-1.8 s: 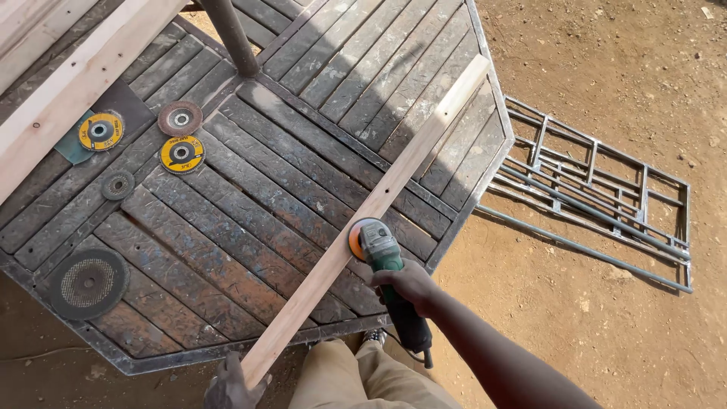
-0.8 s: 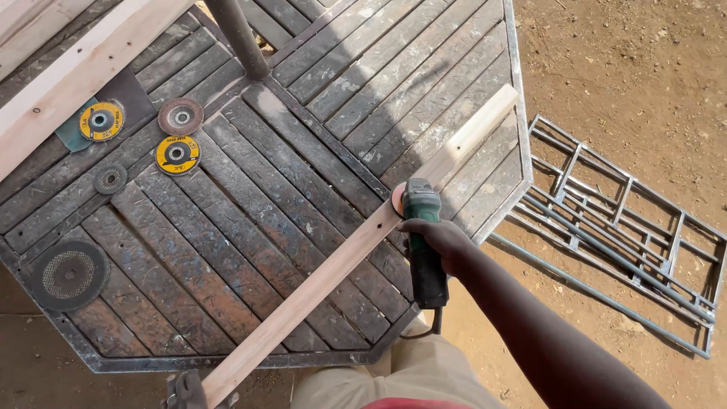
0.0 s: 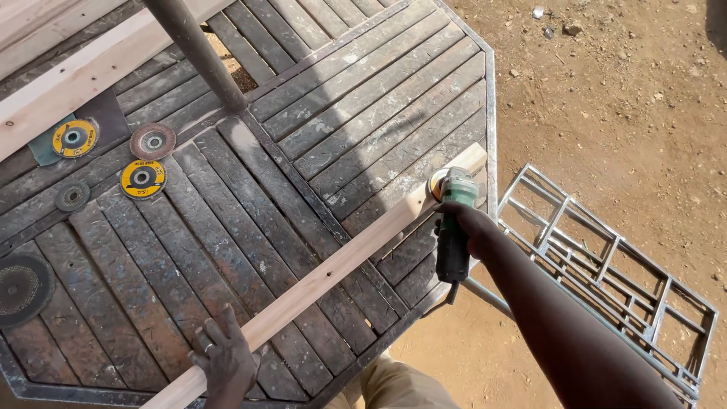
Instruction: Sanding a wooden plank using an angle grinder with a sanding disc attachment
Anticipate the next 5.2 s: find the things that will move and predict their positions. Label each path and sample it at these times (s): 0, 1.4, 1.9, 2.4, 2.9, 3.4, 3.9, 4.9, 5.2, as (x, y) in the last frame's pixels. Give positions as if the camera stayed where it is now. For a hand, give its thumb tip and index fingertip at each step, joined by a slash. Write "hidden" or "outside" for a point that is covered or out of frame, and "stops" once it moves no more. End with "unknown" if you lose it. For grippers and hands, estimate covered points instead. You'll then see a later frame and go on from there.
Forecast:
green and black angle grinder: (454, 225) (433, 272) (452, 248) (479, 200) (480, 172) (455, 199) (399, 274) (408, 285) (430, 258)
left hand: (263, 355)/(224, 308) (236, 350)/(224, 314) (231, 348)/(224, 311) (226, 338)/(224, 307) (252, 351)/(225, 310) (251, 347)/(227, 310) (260, 355)/(224, 313) (257, 358)/(226, 314) (261, 353)/(227, 313)
right hand: (432, 212)/(436, 217) (421, 271)/(421, 271) (443, 234)/(442, 237) (468, 189)/(466, 193) (461, 156)/(466, 167) (432, 186)/(439, 195) (377, 273)/(387, 270) (387, 284)/(397, 281) (408, 251)/(414, 254)

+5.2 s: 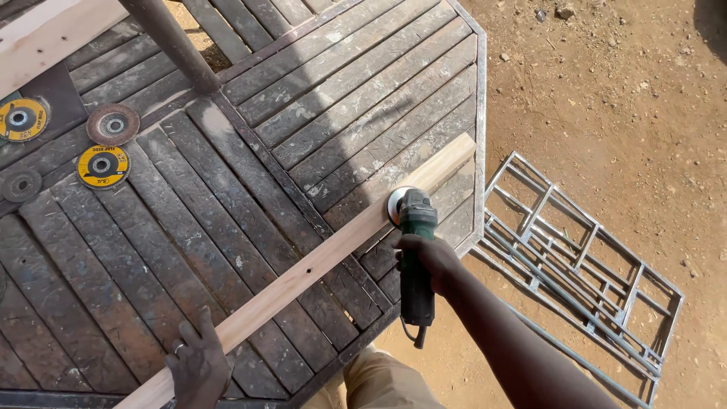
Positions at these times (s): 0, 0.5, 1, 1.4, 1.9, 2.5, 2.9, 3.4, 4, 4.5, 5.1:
green and black angle grinder: (417, 256) (402, 272) (351, 344) (424, 250) (376, 313) (345, 353) (422, 251) (364, 338) (381, 307) (463, 189) (376, 324)
long pale wooden plank: (292, 284) (290, 283) (289, 283) (289, 287) (285, 289) (271, 301) (262, 310) (263, 307) (280, 294) (285, 287) (272, 291)
left hand: (240, 350)/(203, 310) (242, 348)/(206, 309) (236, 353)/(204, 310) (242, 353)/(206, 310) (242, 352)/(206, 311) (240, 351)/(208, 309) (242, 350)/(210, 310) (240, 347)/(216, 324) (240, 351)/(215, 326) (235, 350)/(214, 322) (226, 344)/(210, 321)
right hand: (394, 248)/(400, 250) (381, 265)/(387, 266) (334, 348)/(344, 331) (410, 251)/(409, 255) (362, 320)/(369, 303) (324, 361)/(332, 344) (397, 242)/(404, 246) (339, 348)/(347, 335) (352, 310)/(363, 301) (435, 175)/(442, 185) (359, 335)/(364, 316)

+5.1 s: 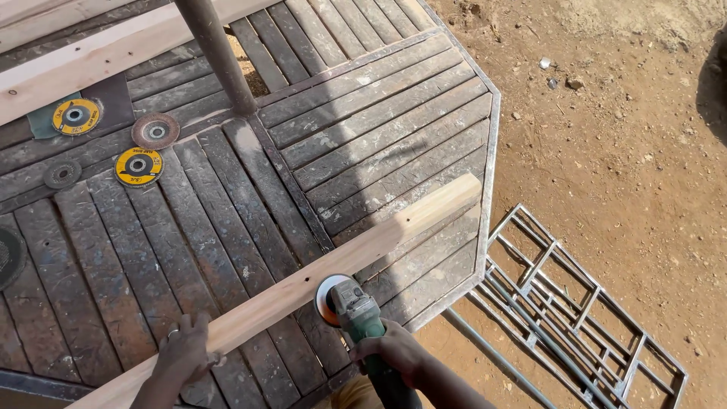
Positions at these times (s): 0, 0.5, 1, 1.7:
green and black angle grinder: (371, 347) (419, 358) (372, 396) outside
long pale wooden plank: (270, 306) (234, 298) (232, 315) (267, 338)
left hand: (217, 353)/(205, 327) (228, 332)/(205, 291) (224, 346)/(208, 309) (241, 356)/(218, 333)
right hand: (354, 355)/(360, 337) (407, 347)/(403, 349) (361, 381)/(356, 385) (347, 408)/(345, 406)

